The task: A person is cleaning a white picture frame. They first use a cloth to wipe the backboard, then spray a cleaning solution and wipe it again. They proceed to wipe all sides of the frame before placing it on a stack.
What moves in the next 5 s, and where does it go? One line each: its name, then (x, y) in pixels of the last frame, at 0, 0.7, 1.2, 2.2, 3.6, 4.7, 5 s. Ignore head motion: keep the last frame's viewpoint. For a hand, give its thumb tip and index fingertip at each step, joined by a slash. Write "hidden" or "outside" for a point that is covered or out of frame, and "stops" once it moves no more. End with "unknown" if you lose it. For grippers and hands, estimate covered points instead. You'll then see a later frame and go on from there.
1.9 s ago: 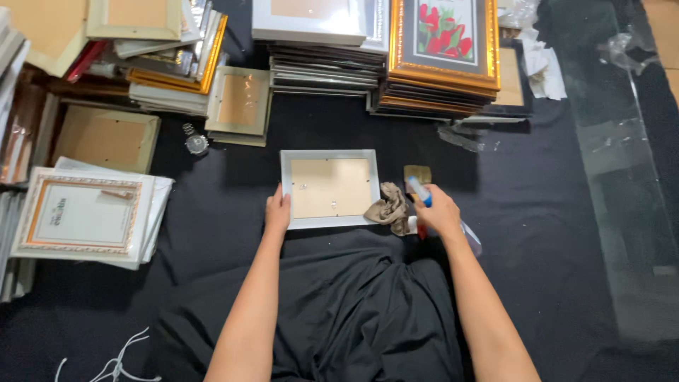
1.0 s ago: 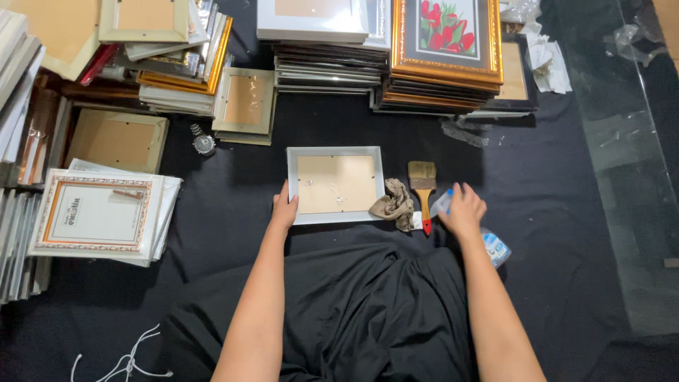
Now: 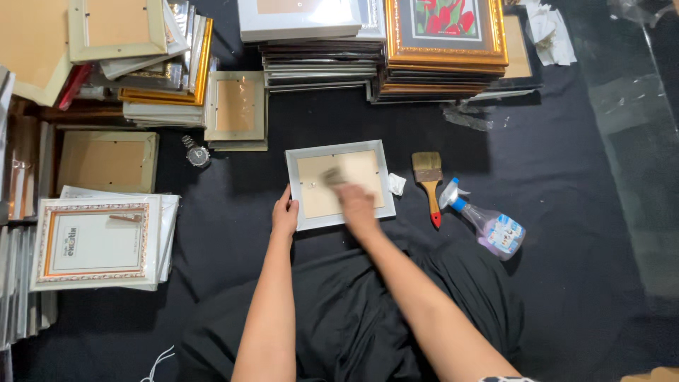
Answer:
crumpled brown cloth: (336, 180) (364, 176) (376, 186) (369, 141) (302, 187) (317, 171) (304, 179)
right hand: (340, 195)/(335, 190) (370, 189)/(372, 173) (380, 198)/(383, 189) (375, 151)/(376, 140) (312, 199)/(305, 187) (321, 181)/(318, 174) (309, 189)/(307, 178)

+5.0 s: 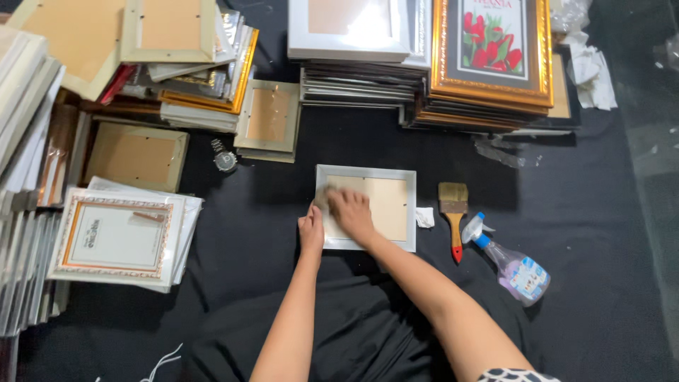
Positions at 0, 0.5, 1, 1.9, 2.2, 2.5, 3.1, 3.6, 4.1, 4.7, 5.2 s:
white picture frame: (366, 208) (364, 208) (364, 206) (363, 210) (362, 207) (363, 206) (362, 204) (363, 208) (379, 196) (371, 216) (365, 209)
crumpled brown cloth: (327, 196) (326, 228) (316, 179) (398, 215) (323, 195) (405, 165) (400, 177) (403, 207) (424, 208) (422, 242) (438, 217)
left hand: (314, 206)/(313, 201) (300, 198)/(313, 201) (303, 196)/(314, 209) (310, 203)/(314, 201) (308, 202)/(311, 203) (313, 202)/(314, 200) (311, 201)/(311, 198) (316, 203)/(314, 199) (297, 187)/(324, 187) (309, 201)/(322, 206) (311, 207)/(309, 202)
right hand: (330, 207)/(330, 196) (332, 240)/(331, 234) (322, 196)/(321, 180) (393, 226)/(395, 215) (329, 205)/(327, 193) (405, 178)/(412, 177) (401, 188)/(403, 186) (408, 219)/(412, 207) (420, 208)/(432, 187) (422, 236)/(424, 214) (436, 219)/(442, 193)

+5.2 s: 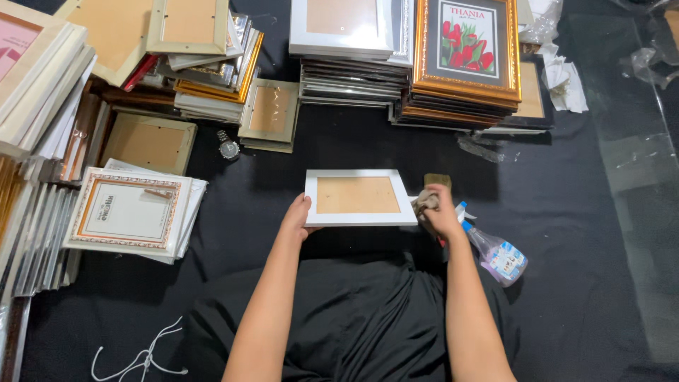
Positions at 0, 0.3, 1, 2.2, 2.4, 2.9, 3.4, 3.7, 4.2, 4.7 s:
crumpled brown cloth: (425, 206) (398, 189) (369, 180) (381, 177) (324, 190) (380, 169) (386, 169) (317, 165) (359, 163) (376, 183)
left hand: (309, 193)/(307, 191) (311, 201)/(309, 198) (310, 207)/(309, 208) (307, 206)/(306, 207) (304, 207)/(302, 208) (306, 206)/(308, 208) (306, 207)/(310, 213) (306, 207)/(309, 215) (307, 205)/(311, 211) (299, 205)/(307, 210)
right hand: (423, 208)/(428, 184) (405, 188)/(407, 171) (375, 186)/(378, 169) (381, 187)/(387, 179) (330, 200)/(328, 190) (376, 179)/(380, 168) (388, 180)/(389, 169) (321, 177)/(313, 169) (362, 173)/(358, 168) (377, 190)/(370, 181)

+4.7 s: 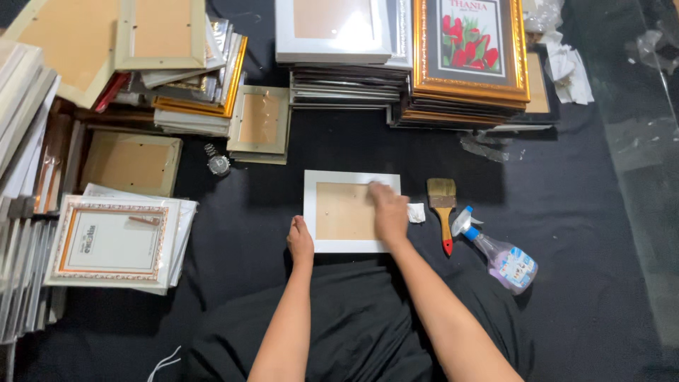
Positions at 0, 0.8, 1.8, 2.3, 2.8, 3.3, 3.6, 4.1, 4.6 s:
white picture frame: (353, 211) (353, 212) (351, 211) (352, 211) (343, 208) (350, 218) (351, 223) (352, 169) (335, 20)
crumpled brown cloth: (376, 191) (320, 206) (389, 169) (353, 212) (416, 217) (418, 210) stops
left hand: (294, 216)/(303, 219) (289, 215)/(303, 216) (307, 214)/(307, 219) (305, 208)/(306, 217) (292, 208)/(297, 218) (308, 183)/(303, 194) (286, 210)/(260, 206) (364, 253)/(297, 208) (325, 112)/(271, 52)
right hand: (376, 197)/(369, 188) (322, 220)/(319, 202) (387, 181)/(388, 169) (354, 211)/(345, 206) (409, 186)/(414, 173) (402, 196)/(396, 195) (407, 208)/(400, 208) (431, 193)/(414, 181) (412, 45)/(399, 44)

